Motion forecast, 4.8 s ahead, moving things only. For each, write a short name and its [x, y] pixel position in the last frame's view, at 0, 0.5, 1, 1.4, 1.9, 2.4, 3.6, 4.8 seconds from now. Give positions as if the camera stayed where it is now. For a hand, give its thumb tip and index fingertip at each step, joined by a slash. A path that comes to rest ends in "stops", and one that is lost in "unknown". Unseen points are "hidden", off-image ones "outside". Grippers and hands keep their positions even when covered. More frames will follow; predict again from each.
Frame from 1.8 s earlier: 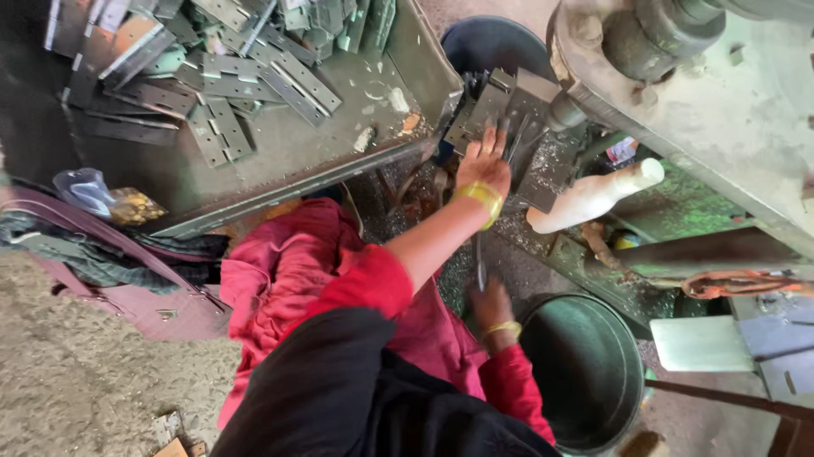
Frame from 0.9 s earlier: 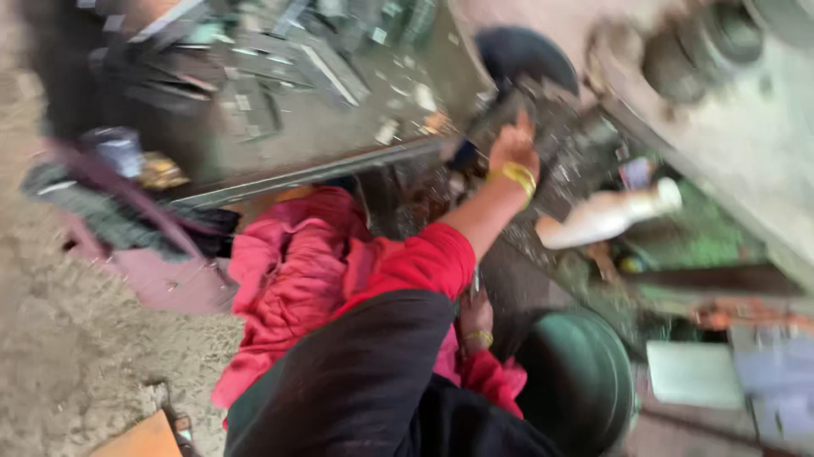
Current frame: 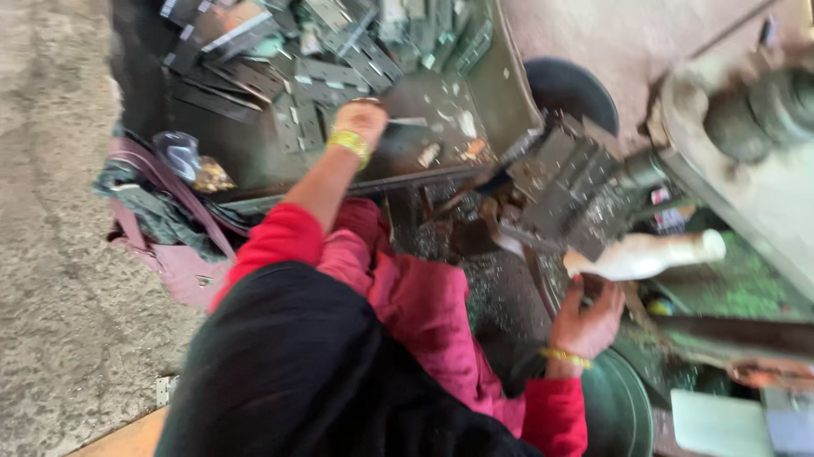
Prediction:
metal hinge: [392, 119] [392, 112] [514, 43] [558, 100] [578, 175] [596, 162] [585, 171] [565, 161]
bent metal lever handle: [547, 286] [542, 281] [537, 278] [538, 277] [534, 284] [500, 294] [497, 298] [552, 266]
left hand: [378, 112]/[381, 97] [385, 137]/[376, 120] [486, 86]/[493, 59] [517, 146]/[538, 133] [518, 240]/[549, 217] [528, 225]/[539, 208] [535, 198]/[559, 181] [540, 192]/[553, 174]
right hand: [575, 276]/[589, 276] [571, 268]/[579, 269] [567, 269]/[576, 269] [565, 269]/[574, 269] [543, 277]/[556, 273] [492, 311]/[495, 308] [488, 313]/[489, 315] [563, 281]/[585, 276]

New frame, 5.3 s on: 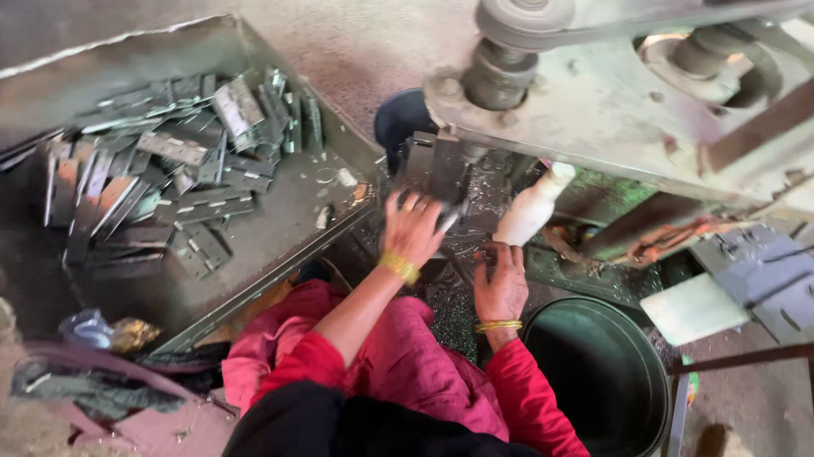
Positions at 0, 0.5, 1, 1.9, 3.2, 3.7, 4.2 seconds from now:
metal hinge: [446, 171] [445, 188] [448, 183] [452, 175] hidden hidden hidden
metal hinge: [198, 249] [198, 249] [198, 249] [198, 249] [198, 249] [238, 238] [235, 245]
bent metal lever handle: [468, 258] [467, 275] [460, 309] [460, 310] [464, 300] [454, 256] [448, 256]
left hand: [439, 234]/[439, 212] [441, 238]/[438, 236] [441, 237]/[440, 229] [447, 216]/[442, 224] [365, 209]/[368, 204] [251, 266]/[236, 266] [225, 257]/[217, 245]
right hand: [479, 258]/[486, 247] [479, 263]/[486, 256] [456, 328]/[468, 328] [456, 321]/[469, 324] [468, 309]/[482, 295] [471, 264]/[484, 254] [465, 267]/[478, 258]

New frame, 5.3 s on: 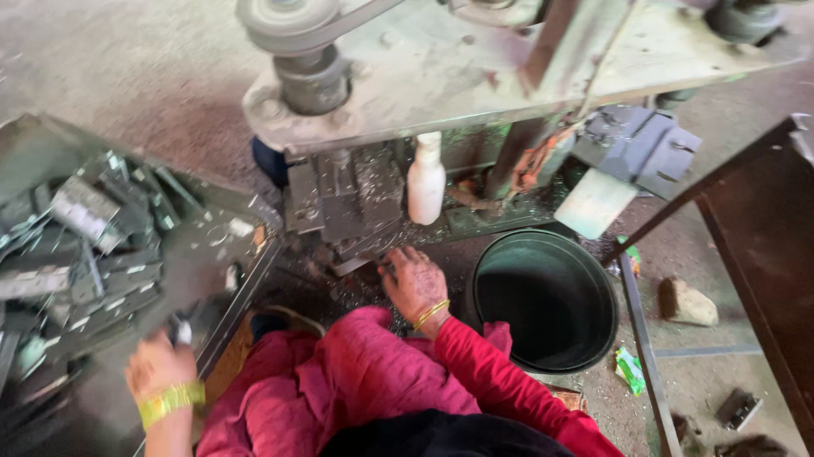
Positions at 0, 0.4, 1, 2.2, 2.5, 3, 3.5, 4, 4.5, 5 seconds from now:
metal hinge: [184, 328] [325, 186] [323, 189] [327, 181] [326, 181] [320, 177] [324, 179] [325, 177] [330, 172] [320, 165]
bent metal lever handle: [360, 260] [381, 264] [410, 299] [407, 299] [406, 293] [404, 296] [400, 300] [399, 293] [407, 285] [410, 302]
left hand: [184, 342]/[175, 336] [353, 238]/[354, 215] [354, 236]/[346, 222] [347, 217]/[344, 209] [344, 218]/[344, 206] [338, 202]/[336, 195] [334, 199]/[330, 189] [334, 203]/[332, 190] [342, 196]/[332, 179] [342, 191]/[339, 184]
right hand: [383, 271]/[390, 259] [392, 272]/[399, 259] [414, 319]/[425, 315] [410, 314]/[423, 310] [408, 316]/[423, 313] [408, 315]/[419, 310] [403, 316]/[415, 312] [405, 315]/[418, 309] [410, 305]/[424, 298] [413, 318]/[426, 313]

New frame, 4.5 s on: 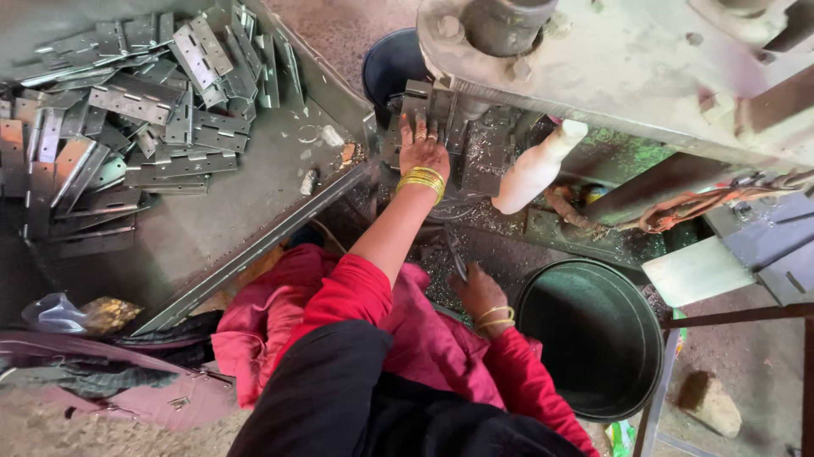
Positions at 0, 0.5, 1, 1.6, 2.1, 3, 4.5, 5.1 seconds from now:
metal hinge: [443, 117] [436, 106] [439, 141] [440, 136] [444, 132] [445, 122] [447, 106] hidden
bent metal lever handle: [457, 259] [449, 275] [458, 231] [454, 236] [450, 272] [457, 258] stops
left hand: [438, 145]/[435, 123] [441, 140]/[439, 132] [421, 205]/[426, 192] [429, 197]/[427, 198] [438, 179]/[435, 173] [436, 170]/[436, 162] [445, 145]/[437, 135] [368, 168]/[369, 151]
right hand: [451, 278]/[467, 278] [445, 291]/[458, 292] [471, 225]/[482, 209] [466, 238]/[476, 228] [449, 286]/[461, 280] [453, 281]/[465, 283] [459, 274]/[473, 273] [465, 278]/[481, 264]

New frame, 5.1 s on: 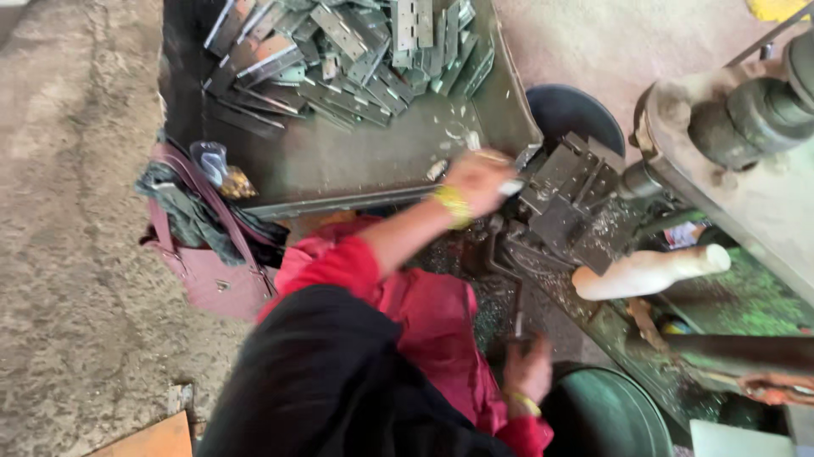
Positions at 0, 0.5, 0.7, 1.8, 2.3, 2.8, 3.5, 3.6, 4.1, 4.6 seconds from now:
metal hinge: [350, 100] [351, 107] [352, 109] [369, 161] [540, 225] [587, 199] [588, 195] [585, 195] [591, 193] [594, 182]
bent metal lever handle: [519, 315] [543, 260] [550, 264] [545, 276] [541, 290] [518, 302] [498, 325] stops
left hand: [494, 190]/[503, 176] [340, 130]/[337, 109] [345, 133]/[340, 101] [340, 170]/[340, 155] [518, 214]/[531, 194] [544, 247]/[547, 225] [544, 234]/[541, 223] [539, 234]/[534, 224] [550, 227]/[557, 213] [565, 208]/[570, 191]
right hand: [514, 332]/[534, 329] [577, 288]/[587, 291] [578, 291]/[588, 292] [553, 306]/[561, 306] [546, 306]/[558, 309] [504, 326]/[522, 324] [489, 336]/[505, 332] [488, 337]/[499, 336] [488, 333]/[499, 336] [487, 335]/[488, 332]

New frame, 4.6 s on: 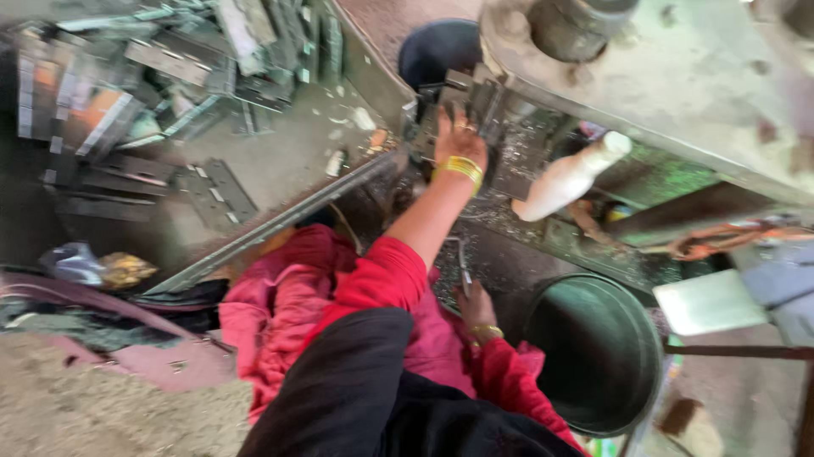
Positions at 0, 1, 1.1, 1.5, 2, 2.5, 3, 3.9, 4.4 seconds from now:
metal hinge: [483, 108] [480, 120] [473, 137] [479, 131] [481, 122] [480, 125] [485, 118] [489, 99] hidden
bent metal lever handle: [464, 273] [488, 247] [478, 243] [463, 274] [468, 269] [465, 274] [466, 271] [468, 271] [481, 270]
left hand: [473, 142]/[473, 123] [480, 179]/[478, 173] [460, 192]/[457, 187] [462, 191]/[462, 177] [465, 174]/[462, 165] [457, 170]/[452, 150] [459, 147]/[468, 119] [474, 142]/[468, 129] [323, 154]/[312, 137]
right hand: [458, 288]/[458, 284] [502, 231]/[507, 227] [491, 237]/[499, 231] [460, 285]/[473, 284] [464, 282]/[477, 284] [459, 283]/[470, 285] [460, 282]/[470, 286] [462, 278]/[470, 279] [492, 261]/[502, 257]

